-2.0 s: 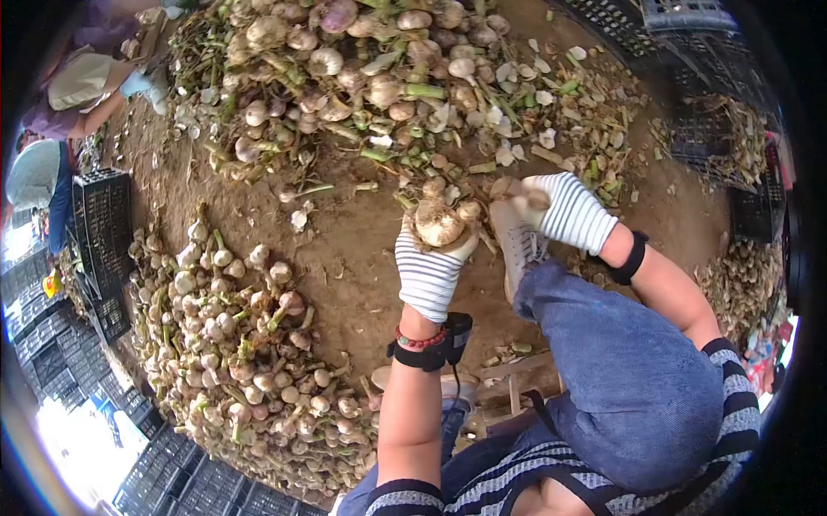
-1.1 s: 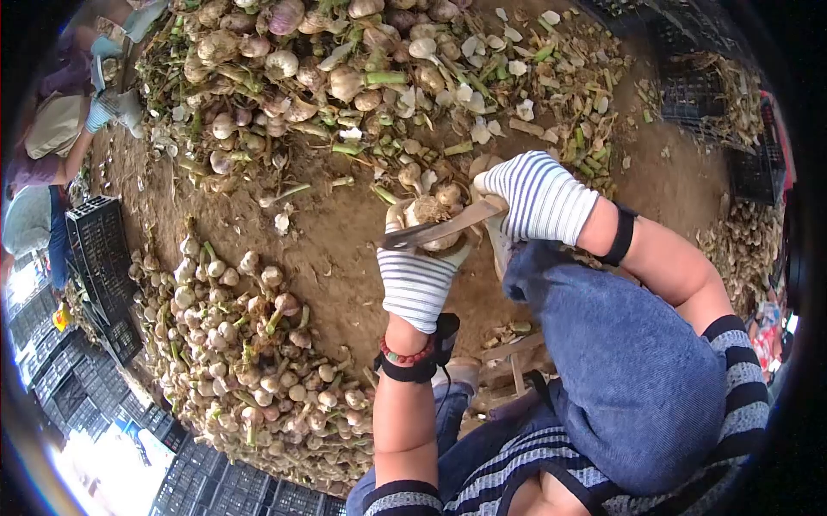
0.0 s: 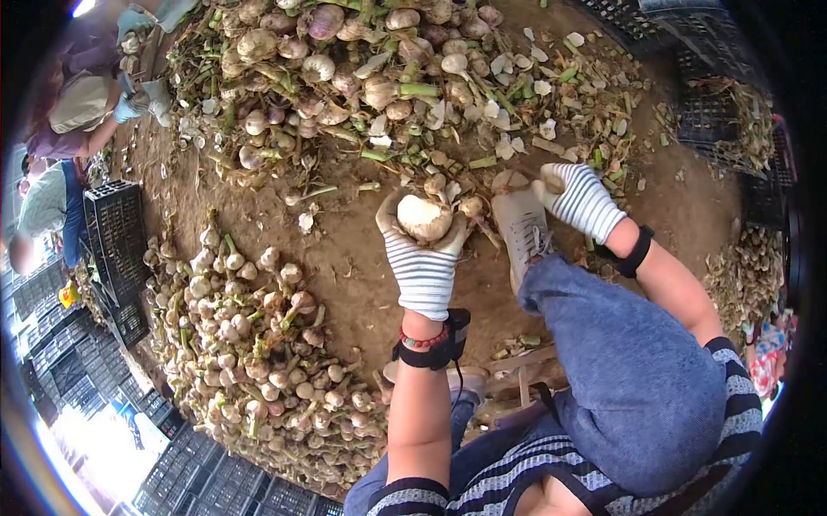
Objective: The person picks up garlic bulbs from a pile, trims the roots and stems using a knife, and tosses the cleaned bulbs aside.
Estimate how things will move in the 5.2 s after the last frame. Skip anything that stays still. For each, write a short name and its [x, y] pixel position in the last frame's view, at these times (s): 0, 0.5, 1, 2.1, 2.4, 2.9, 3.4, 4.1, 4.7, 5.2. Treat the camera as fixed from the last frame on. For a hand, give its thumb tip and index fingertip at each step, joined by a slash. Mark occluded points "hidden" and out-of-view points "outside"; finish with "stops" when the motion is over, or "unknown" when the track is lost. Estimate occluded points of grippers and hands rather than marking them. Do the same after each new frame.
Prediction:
wooden-handled knife: [523, 184] [452, 255] [504, 166] [534, 186] [537, 171] [535, 174] [442, 250] [535, 144] [514, 186] [535, 173]
large garlic bulb: [424, 217] [447, 228] [439, 242] hidden hidden hidden hidden hidden hidden hidden
garlic bulb with dry stem: [249, 156] [249, 156] [249, 156] [249, 156] [260, 163] [355, 234] [442, 225] [423, 209] [218, 387] hidden
left hand: [461, 213]/[404, 186] [422, 215]/[446, 203] [482, 244]/[434, 208] [277, 196]/[255, 192] [303, 185]/[287, 179] [386, 239]/[362, 211] [422, 215]/[446, 199] [428, 205]/[387, 179] [206, 391]/[198, 372] [304, 175]/[276, 181]
right hand: [537, 188]/[552, 191] [508, 232]/[503, 215] [536, 178]/[542, 174] [539, 192]/[545, 182] [541, 188]/[549, 182] [536, 192]/[546, 177] [489, 233]/[492, 214] [538, 161]/[539, 156] [529, 187]/[538, 192] [536, 183]/[544, 170]

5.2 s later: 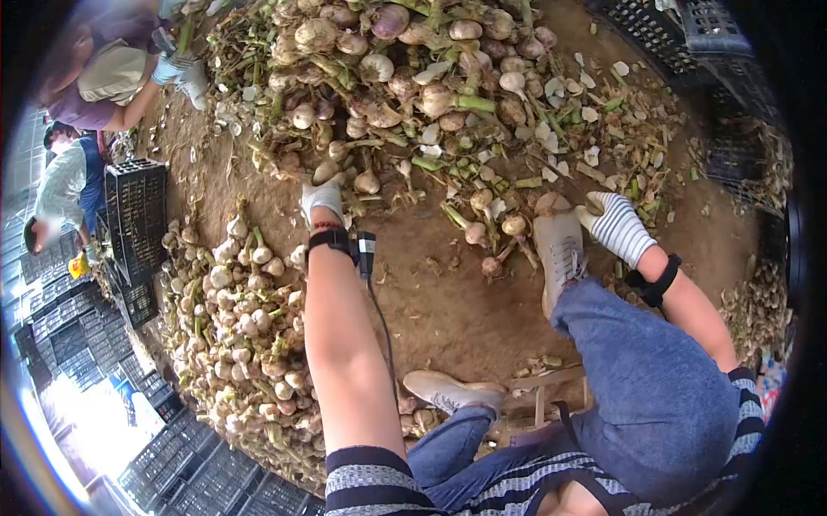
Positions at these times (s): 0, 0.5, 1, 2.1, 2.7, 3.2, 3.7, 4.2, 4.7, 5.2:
wooden-handled knife: [580, 199] [554, 209] [515, 254] [511, 202] [578, 198] [584, 189] [500, 257] [589, 175] [507, 221] [570, 199]
garlic bulb with green stem: [326, 173] [489, 242] [495, 241] [461, 241] hidden hidden hidden hidden hidden hidden
tan garlic bulb: [367, 182] [367, 182] [367, 182] [367, 182] [357, 168] [489, 231] [498, 239] [498, 241] [479, 242] hidden
left hand: [347, 175]/[316, 178] [533, 258]/[511, 224] [540, 264]/[526, 243] [469, 238]/[451, 233] [387, 194]/[360, 168] [498, 252]/[495, 216] [530, 255]/[519, 236] [539, 255]/[494, 213] [494, 220]/[486, 226] [336, 169]/[331, 172]
right hand: [582, 208]/[588, 197] [575, 225]/[582, 224] [564, 241]/[567, 227] [540, 214]/[544, 217] [581, 215]/[588, 208] [585, 210]/[594, 196] [549, 246]/[550, 228] [591, 189]/[595, 189] [543, 235]/[549, 230] [575, 210]/[587, 213]

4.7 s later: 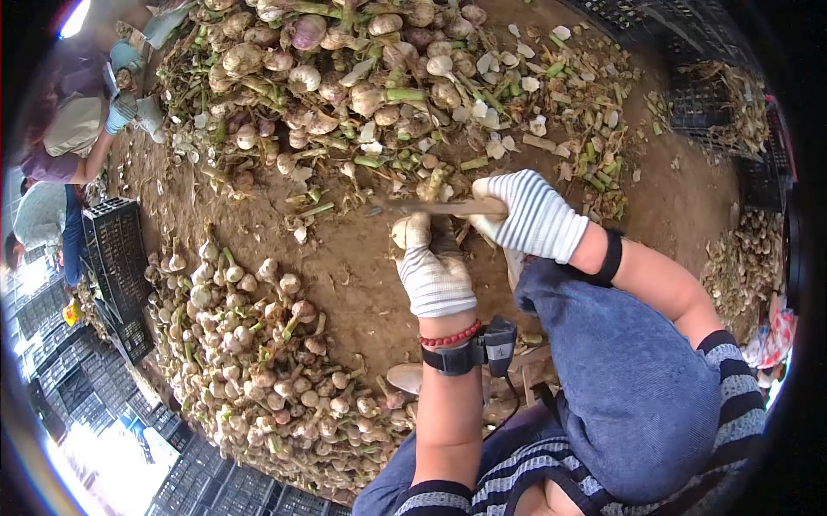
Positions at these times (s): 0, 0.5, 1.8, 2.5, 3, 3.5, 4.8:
wooden-handled knife: [439, 206] [516, 173] [518, 177] [534, 143] [555, 145] stops
bunch of small stemmed garlic bulbs: [440, 210] [440, 210] [440, 210] [440, 210] [440, 210] [445, 188] hidden
handful of small garlic bulbs: hidden hidden hidden [319, 176] [361, 221] [384, 246] [391, 416]
left hand: [423, 208]/[416, 215] [280, 183]/[279, 185] [430, 211]/[411, 201] [348, 178]/[321, 175] [366, 207]/[356, 197] [385, 248]/[379, 231] [348, 414]/[365, 407]
right hand: [477, 215]/[486, 209] [519, 184]/[534, 185] [520, 183]/[534, 179] [534, 157]/[547, 151] [471, 216]/[443, 179] [452, 194]/[444, 163] unknown

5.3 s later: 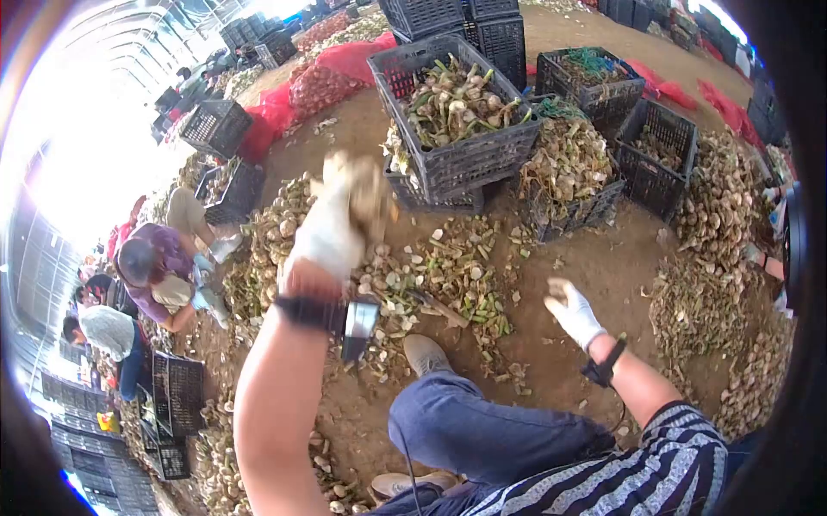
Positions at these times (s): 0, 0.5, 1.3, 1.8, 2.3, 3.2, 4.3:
wooden-handled knife: [439, 307] [439, 307] [376, 334] [279, 456] [257, 445] [265, 416] [253, 411]
left hand: [364, 168]/[356, 172] [311, 301]/[319, 282] [261, 458]/[272, 449] [273, 452]/[286, 444] [267, 443]/[267, 439] [253, 413]/[273, 411] [241, 407]/[267, 409]
right hand: [548, 301]/[552, 284] [555, 327]/[552, 322] [385, 354]/[387, 345] [327, 412]/[321, 403] [372, 346]/[361, 336] [355, 325]/[354, 310] [303, 349]/[308, 337]

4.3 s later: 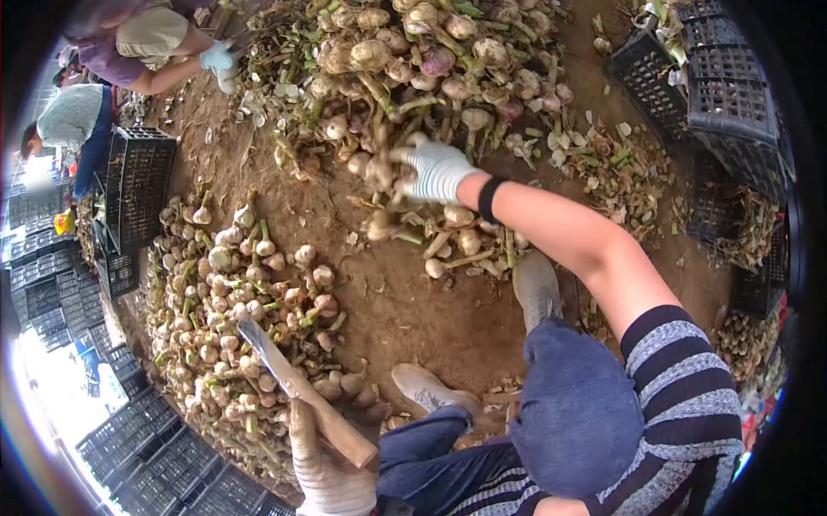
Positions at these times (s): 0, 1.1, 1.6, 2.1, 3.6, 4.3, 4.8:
wooden-handled knife: [305, 392] [322, 402] [335, 422] [321, 450] outside [296, 444] [242, 326]
left hand: [284, 405]/[333, 378] [308, 415]/[350, 391] [323, 443]/[359, 407] [314, 474]/[348, 435] outside [311, 469]/[293, 417] [239, 342]/[267, 321]
right hand: [393, 190]/[399, 162] [473, 169]/[471, 166] [448, 228]/[444, 200] [534, 225]/[533, 213] [591, 350]/[590, 340] [560, 292]/[558, 285] [556, 244]/[552, 240]

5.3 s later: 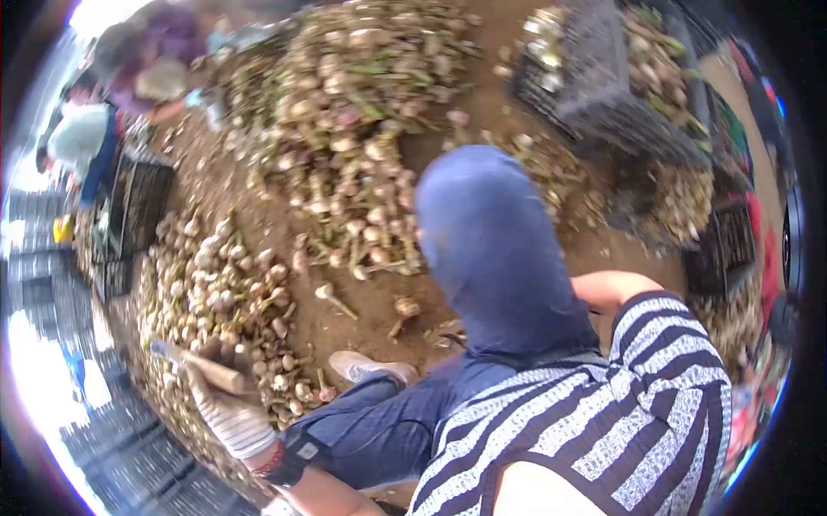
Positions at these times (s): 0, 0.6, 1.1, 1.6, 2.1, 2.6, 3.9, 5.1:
wooden-handled knife: [200, 366] [239, 363] [234, 378] [214, 370] [213, 340] [224, 346] [434, 221] [382, 292]
dirty garlic bulb: hidden hidden hidden hidden hidden hidden [342, 226] [378, 284]
left hand: [183, 370]/[200, 349] [225, 360]/[240, 336] [223, 381]/[230, 354] [205, 379]/[216, 350] [204, 335]/[215, 321] [218, 343]/[227, 330] [356, 230]/[347, 225] [410, 294]/[400, 282]
right hand: [502, 293]/[498, 290] [509, 289]/[498, 282] [523, 202]/[510, 191] [551, 307]/[546, 297] [560, 291]/[556, 289] [572, 257]/[568, 253] [429, 242]/[434, 240] [422, 284]/[418, 267]

